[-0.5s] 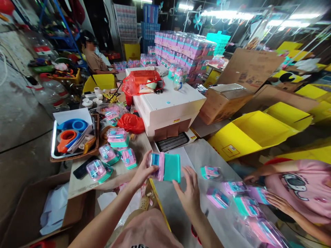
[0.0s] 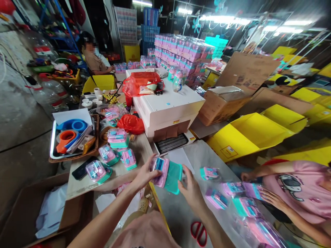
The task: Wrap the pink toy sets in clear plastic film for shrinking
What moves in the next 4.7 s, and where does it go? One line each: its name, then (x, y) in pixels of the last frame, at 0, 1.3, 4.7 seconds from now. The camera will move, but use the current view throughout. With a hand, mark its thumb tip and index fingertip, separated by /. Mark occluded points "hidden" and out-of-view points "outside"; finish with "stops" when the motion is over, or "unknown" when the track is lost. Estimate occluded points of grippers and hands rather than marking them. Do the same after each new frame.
pink and teal toy set: (167, 174) (160, 230) (213, 179)
left hand: (160, 172)/(157, 155) (160, 209)/(168, 196) (165, 186)/(163, 182)
right hand: (180, 180)/(180, 165) (174, 202)/(173, 213) (217, 163)/(228, 165)

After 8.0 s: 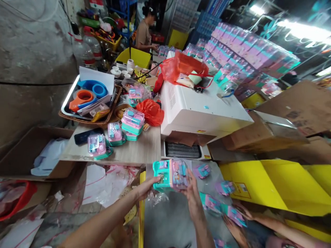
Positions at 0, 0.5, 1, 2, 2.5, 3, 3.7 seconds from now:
pink and teal toy set: (170, 174) (174, 188) (173, 211) (181, 212) (191, 210) (191, 210) (218, 232)
pink and purple toy set: (221, 244) (221, 244) (221, 244) (221, 244) (221, 244) (214, 235) outside
clear plastic film piece: (157, 198) (152, 204) (147, 211) hidden hidden hidden hidden
right hand: (189, 183)/(189, 170) (200, 191)/(191, 174) outside/(194, 196) (194, 209)/(196, 214) (209, 214)/(213, 223) (215, 233)/outside outside

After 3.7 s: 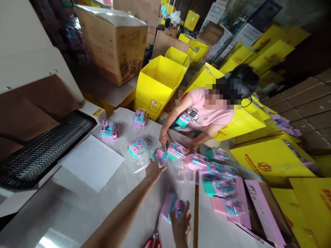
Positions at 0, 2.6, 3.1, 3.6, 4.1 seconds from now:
pink and teal toy set: (160, 158) (176, 148) (154, 164) (167, 186) (163, 186)
pink and purple toy set: (174, 208) (196, 201) stops
clear plastic film piece: hidden (113, 210) (118, 211) (145, 200) (142, 195)
left hand: (163, 166)/(153, 155) (126, 211)/(125, 200) (130, 208)/(128, 198) (164, 199)/(157, 184) (162, 198)/(158, 181)
right hand: (175, 209)/(188, 203) (158, 139)/(164, 135) (153, 160)/(157, 154) (165, 172)/(169, 171) (165, 178)/(169, 174)

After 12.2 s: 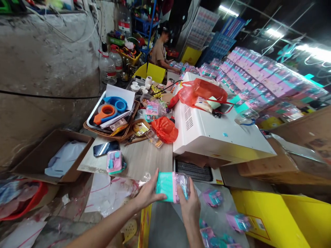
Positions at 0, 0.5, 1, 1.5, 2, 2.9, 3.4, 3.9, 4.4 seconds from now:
pink and teal toy set: (172, 187) (165, 176) (163, 174) (163, 171) (161, 175) (167, 178) (165, 177) (167, 197) (169, 235)
clear plastic film piece: (145, 180) (139, 175) (135, 168) (145, 161) (147, 165) hidden hidden hidden hidden
left hand: (165, 193)/(160, 170) (153, 175)/(157, 172) (150, 163)/(153, 165) (155, 166)/(158, 160) (155, 171)/(157, 170) (160, 170)/(159, 165) (159, 177)/(160, 175) unknown
right hand: (180, 184)/(189, 178) (170, 174)/(178, 166) (171, 171)/(176, 164) (167, 170)/(172, 161) (161, 172)/(161, 164) (169, 171)/(173, 169) (167, 172)/(170, 168) (170, 192)/(173, 189) (173, 230)/(174, 230)

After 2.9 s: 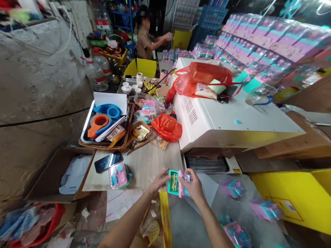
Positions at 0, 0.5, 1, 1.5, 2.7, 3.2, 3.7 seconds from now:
pink and teal toy set: (179, 183) (176, 182) (182, 205) (193, 240) (194, 237) (193, 235) (193, 233)
left hand: (170, 176)/(168, 169) (170, 183)/(170, 180) unknown
right hand: (180, 176)/(184, 173) (177, 177)/(180, 171) (185, 198)/(188, 194) (196, 235)/(197, 234) (213, 245)/(205, 241) (202, 237)/(199, 232) (204, 237)/(197, 231)

